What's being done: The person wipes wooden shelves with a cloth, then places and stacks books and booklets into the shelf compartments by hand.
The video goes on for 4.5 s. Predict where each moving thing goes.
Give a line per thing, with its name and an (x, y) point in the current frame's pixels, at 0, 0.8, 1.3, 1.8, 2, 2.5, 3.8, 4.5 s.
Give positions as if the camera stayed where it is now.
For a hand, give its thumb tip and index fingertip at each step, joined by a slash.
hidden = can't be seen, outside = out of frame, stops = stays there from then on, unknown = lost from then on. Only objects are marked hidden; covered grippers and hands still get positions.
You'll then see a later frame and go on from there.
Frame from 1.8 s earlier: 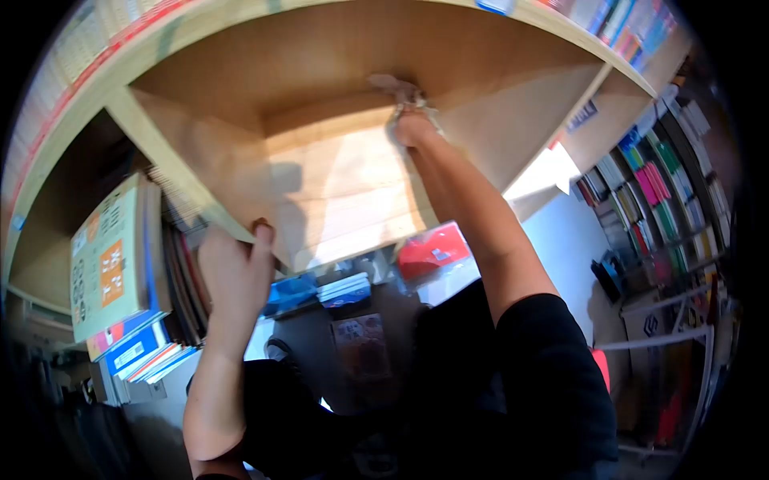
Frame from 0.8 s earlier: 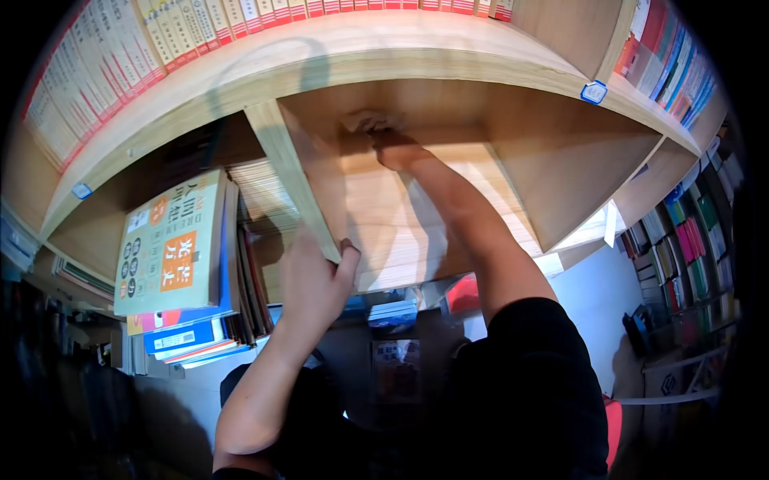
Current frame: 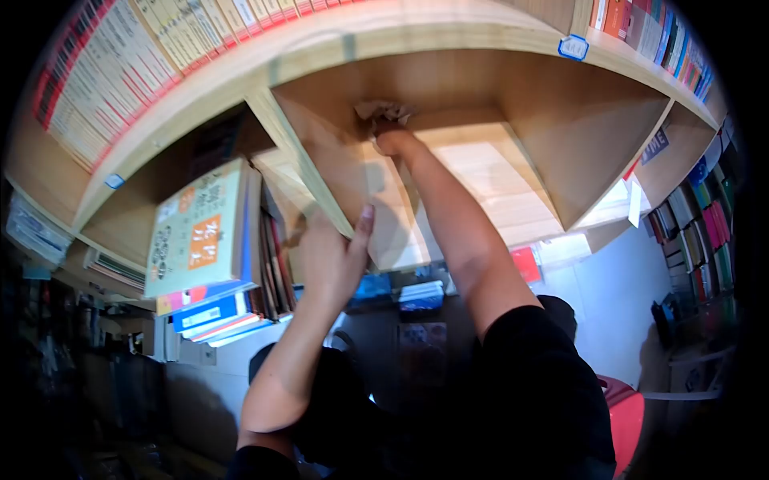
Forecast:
white wiping cloth: (381, 113) (387, 186) (328, 133) (388, 193) (354, 148) (366, 149) (365, 112) (378, 114)
left hand: (372, 212)/(356, 212) (344, 203)/(357, 202) (322, 200)/(359, 178) (327, 200)/(362, 185) (327, 200)/(361, 182) (327, 201)/(354, 182) (316, 207)/(352, 189) (320, 211)/(352, 193)
right hand: (373, 138)/(373, 123) (367, 219)/(364, 200) (313, 85)/(299, 88) (365, 213)/(366, 199) (338, 153)/(329, 147) (356, 167)/(349, 150) (338, 108)/(331, 104) (350, 127)/(349, 126)

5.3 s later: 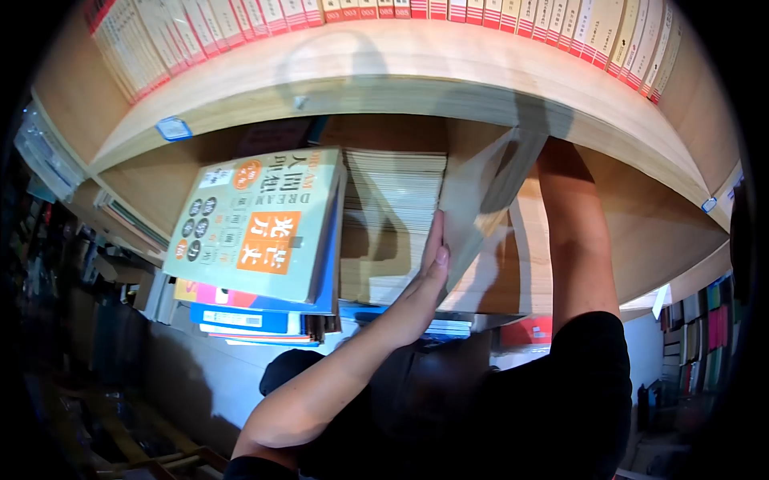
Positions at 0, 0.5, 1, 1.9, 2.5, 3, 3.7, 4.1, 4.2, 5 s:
white wiping cloth: hidden hidden (502, 63) (581, 120) (515, 128) (514, 148) (568, 156) (565, 156) (564, 155) (588, 235)
left hand: (435, 251)/(438, 238) (438, 256)/(447, 237) (411, 250)/(446, 237) (416, 257)/(458, 236) (415, 254)/(452, 235) (420, 256)/(456, 234) (385, 245)/(417, 229) (468, 276)/(457, 233) (472, 270)/(457, 240) (449, 269)/(444, 244)
right hand: (497, 79)/(495, 68) (521, 78)/(518, 63) (494, 94)/(489, 85) (575, 129)/(588, 117) (515, 159)/(514, 141) (475, 144)/(493, 138) (566, 165)/(569, 156) (564, 173)/(571, 166) (562, 172)/(567, 166) (593, 255)/(592, 247)

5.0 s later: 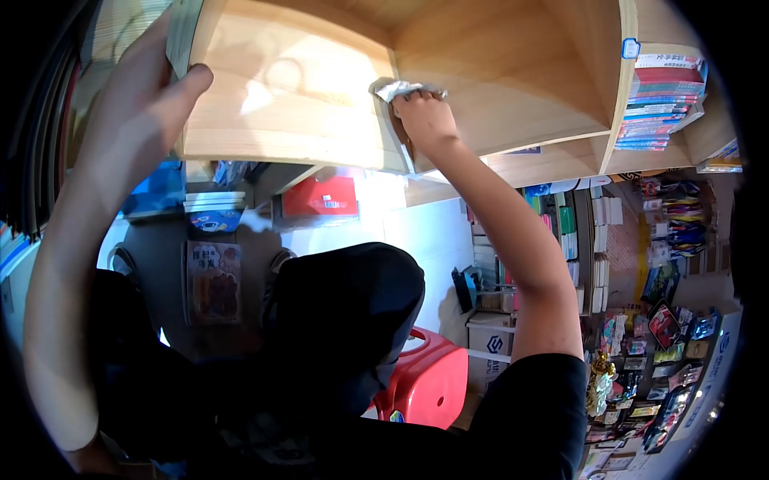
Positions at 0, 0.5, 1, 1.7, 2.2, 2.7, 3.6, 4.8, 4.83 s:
white wiping cloth: (402, 90) (409, 24) (432, 97) (441, 59) (452, 43) (453, 19) outside (233, 86) (232, 81)
left hand: (196, 69)/(198, 43) (193, 80)/(201, 33) (197, 66)/(210, 27) (202, 71)/outside (193, 73)/outside (201, 76)/(209, 8) (199, 75)/outside (212, 68)/outside (212, 68)/outside
right hand: (406, 112)/(406, 104) (415, 26)/(419, 22) (445, 117)/(445, 112) (466, 68)/(465, 63) (471, 50)/(473, 49) (470, 24)/(473, 21) outside (198, 125)/(193, 111) (206, 125)/(199, 111)

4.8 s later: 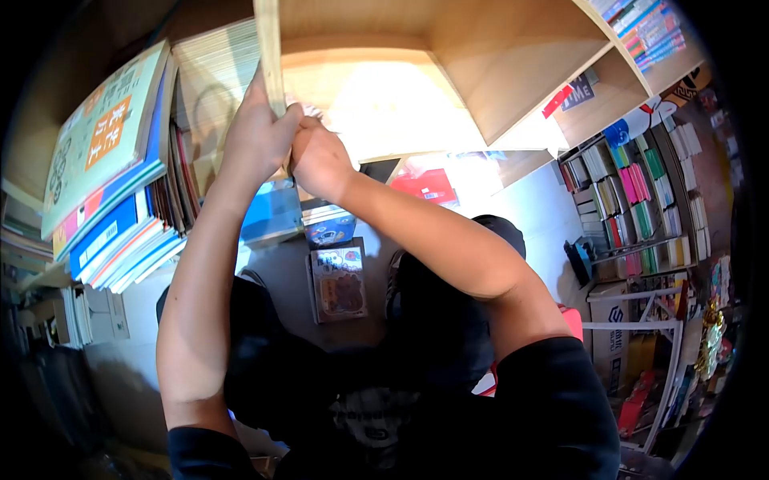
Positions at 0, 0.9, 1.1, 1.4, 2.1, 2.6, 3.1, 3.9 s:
white wiping cloth: (312, 115) (296, 106) (426, 69) (293, 46) (337, 57) (429, 120) (568, 132) (556, 131)
left hand: (295, 108)/(274, 64) (291, 114)/(283, 85) (290, 115)/(284, 88) (291, 117)/(289, 107) (292, 111)/(285, 106) (291, 111)/(283, 81) (286, 116)/(279, 93) (284, 117)/(273, 109)
right hand: (304, 149)/(296, 141) (321, 110)/(313, 100) (418, 68)/(418, 63) (283, 65)/(282, 65) (349, 75)/(345, 68) (448, 130)/(434, 116) (589, 145)/(584, 135) (586, 104)/(586, 106)

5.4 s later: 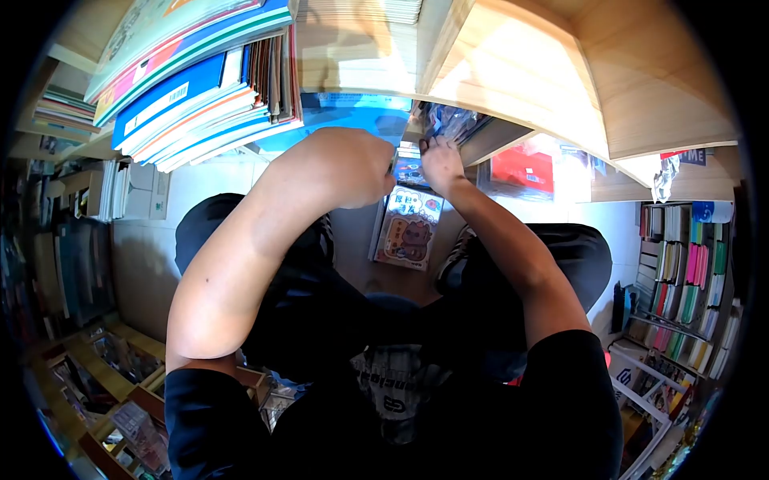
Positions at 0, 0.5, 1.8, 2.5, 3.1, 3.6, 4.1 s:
stack of small blue astronaut-cover books: (410, 167) (409, 168) (590, 31) outside outside outside outside
left hand: (387, 183)/(372, 167) (391, 186)/(378, 168) (492, 75)/outside (491, 99)/(515, 21) (571, 138)/(610, 92) outside outside
right hand: (425, 166)/(427, 149) (424, 171)/(426, 155) (627, 32)/(626, 11) outside (583, 44)/(596, 40) (582, 21)/(597, 9) (565, 22)/(565, 28)

